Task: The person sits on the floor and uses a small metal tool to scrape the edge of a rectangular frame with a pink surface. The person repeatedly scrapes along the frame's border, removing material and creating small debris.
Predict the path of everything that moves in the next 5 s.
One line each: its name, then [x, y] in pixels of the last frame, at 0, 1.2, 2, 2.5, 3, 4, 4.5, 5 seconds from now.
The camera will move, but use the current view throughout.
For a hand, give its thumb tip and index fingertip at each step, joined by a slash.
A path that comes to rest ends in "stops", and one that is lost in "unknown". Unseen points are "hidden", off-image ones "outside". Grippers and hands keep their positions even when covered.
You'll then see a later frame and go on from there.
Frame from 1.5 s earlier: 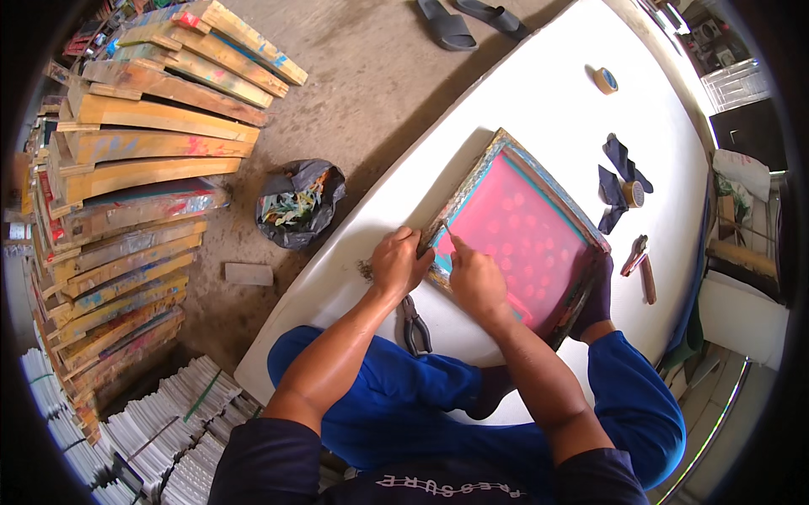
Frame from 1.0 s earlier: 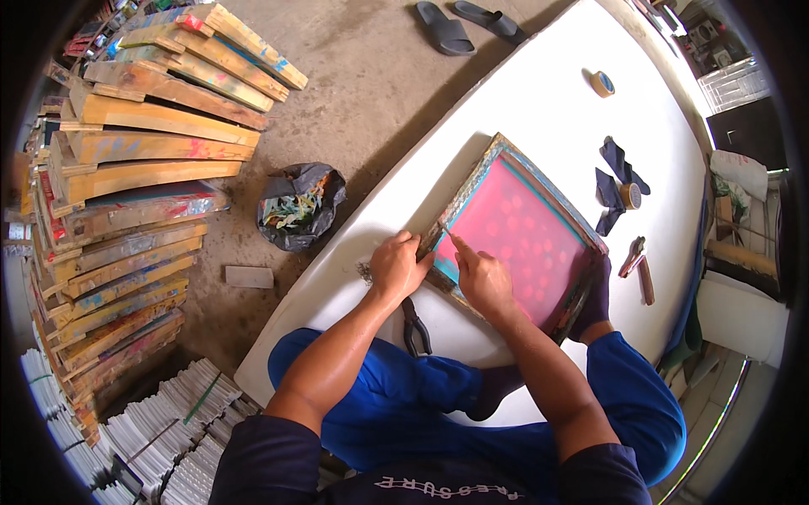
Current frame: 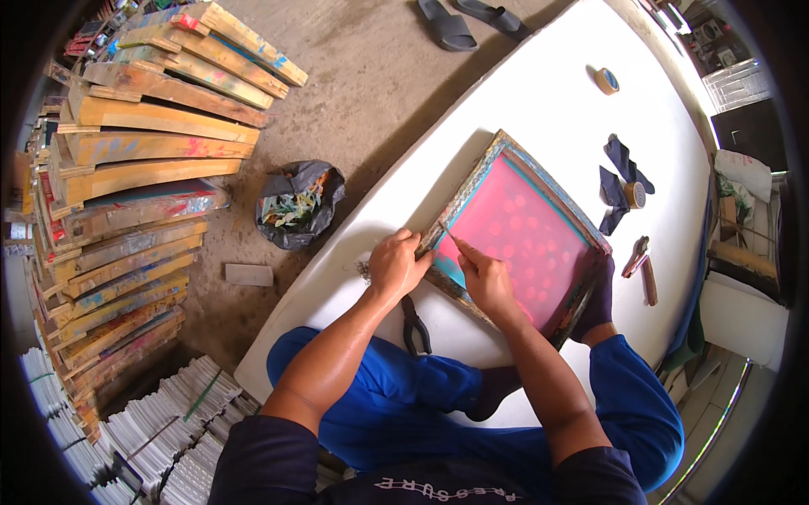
small metal scraping tool: [451, 236] [453, 231] [456, 229] [453, 230] [455, 230] [457, 230] [456, 227] [464, 225]
right hand: [460, 255]/[460, 237] [461, 255]/[459, 240] [468, 252]/[465, 235] [463, 255]/[461, 239] [463, 247]/[459, 234] [464, 251]/[463, 231] [467, 245]/[467, 224] [472, 241]/[467, 229]

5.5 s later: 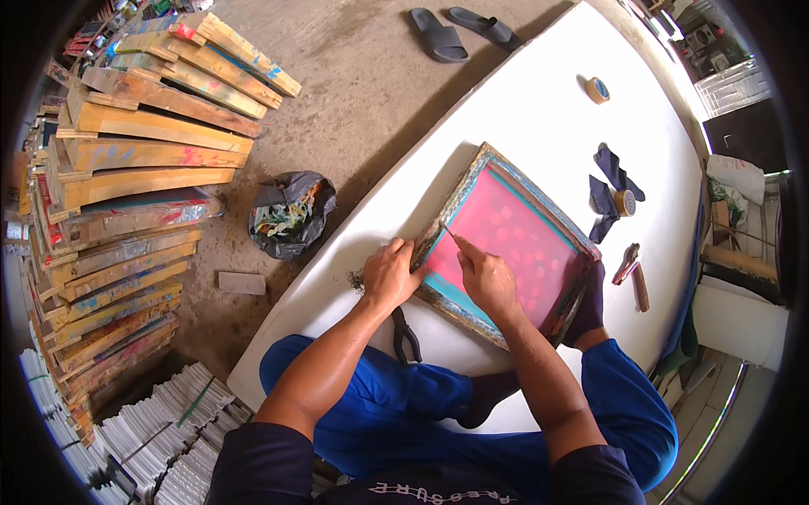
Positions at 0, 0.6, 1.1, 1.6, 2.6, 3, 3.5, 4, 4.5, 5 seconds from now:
small metal scraping tool: [451, 234] [448, 234] [449, 232] [454, 226] [449, 229] [449, 226] [458, 220] [455, 223] [443, 214] [457, 221]
right hand: [462, 256]/[458, 238] [457, 261]/[454, 240] [459, 251]/[458, 233] [466, 244]/[462, 229] [459, 249]/[457, 231] [457, 241]/[452, 231] [469, 241]/[464, 225] [462, 244]/[458, 226] [454, 231]/[449, 217] [469, 245]/[465, 228]

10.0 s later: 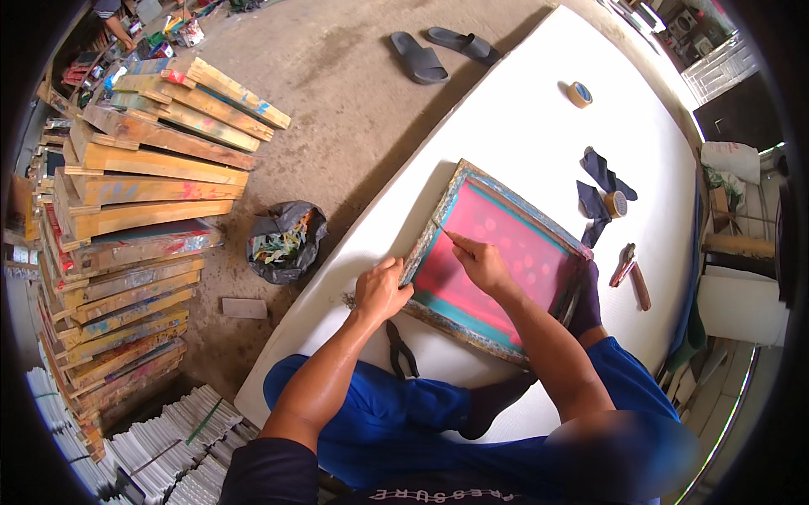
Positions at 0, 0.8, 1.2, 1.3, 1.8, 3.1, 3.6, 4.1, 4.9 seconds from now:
left hand: [410, 285]/[400, 260] [411, 285]/[405, 267] [408, 299]/[392, 282] [414, 291]/[394, 269] [411, 291]/[402, 265] stops
right hand: [457, 248]/[451, 232] [448, 233]/[440, 219] [461, 256]/[454, 240] [457, 257]/[450, 240] [454, 261]/[448, 244] [455, 254]/[449, 237] [455, 254]/[448, 237] [450, 254]/[444, 235] [452, 246]/[444, 231]

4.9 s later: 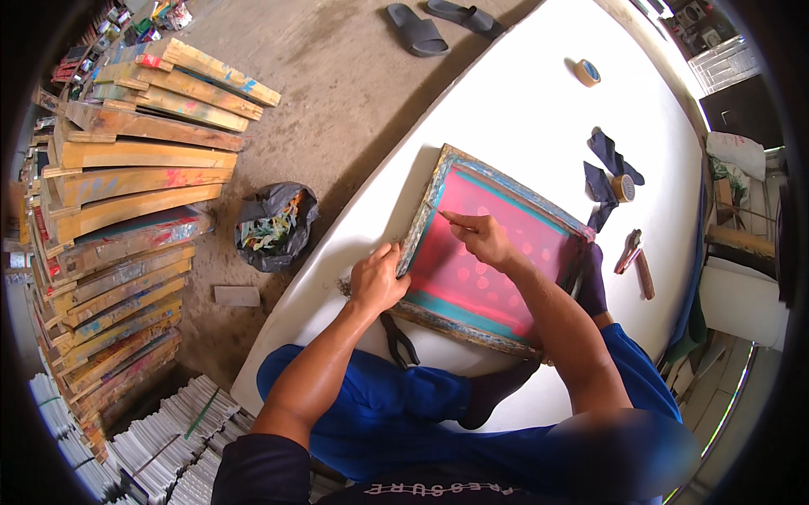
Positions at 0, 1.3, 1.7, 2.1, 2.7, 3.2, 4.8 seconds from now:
right hand: [454, 227]/[446, 211] [459, 225]/[453, 206] [459, 225]/[452, 208] [455, 221]/[449, 204] [457, 215]/[445, 212] [452, 247]/[446, 229] [456, 246]/[452, 228]

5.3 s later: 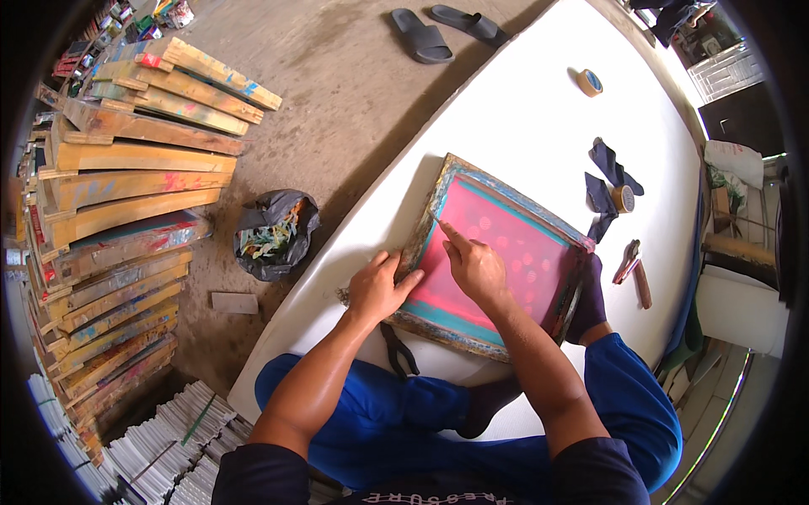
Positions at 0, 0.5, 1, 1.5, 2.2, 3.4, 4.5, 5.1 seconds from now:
small metal scraping tool: [439, 222] [430, 215] [421, 204] [441, 210] [446, 205] [433, 196] stops
left hand: [416, 273]/[401, 251] [407, 223]/[404, 218] [419, 213]/[411, 210] [413, 204]/[409, 206] [413, 198]/[409, 202] [315, 219]/[307, 216] [402, 215]/[394, 217] [379, 212]/[385, 218]
right hand: [447, 245]/[445, 224] [439, 236]/[435, 218] [430, 212]/[433, 209] [453, 230]/[449, 216] [451, 228]/[450, 208] [441, 215]/[437, 197] stops

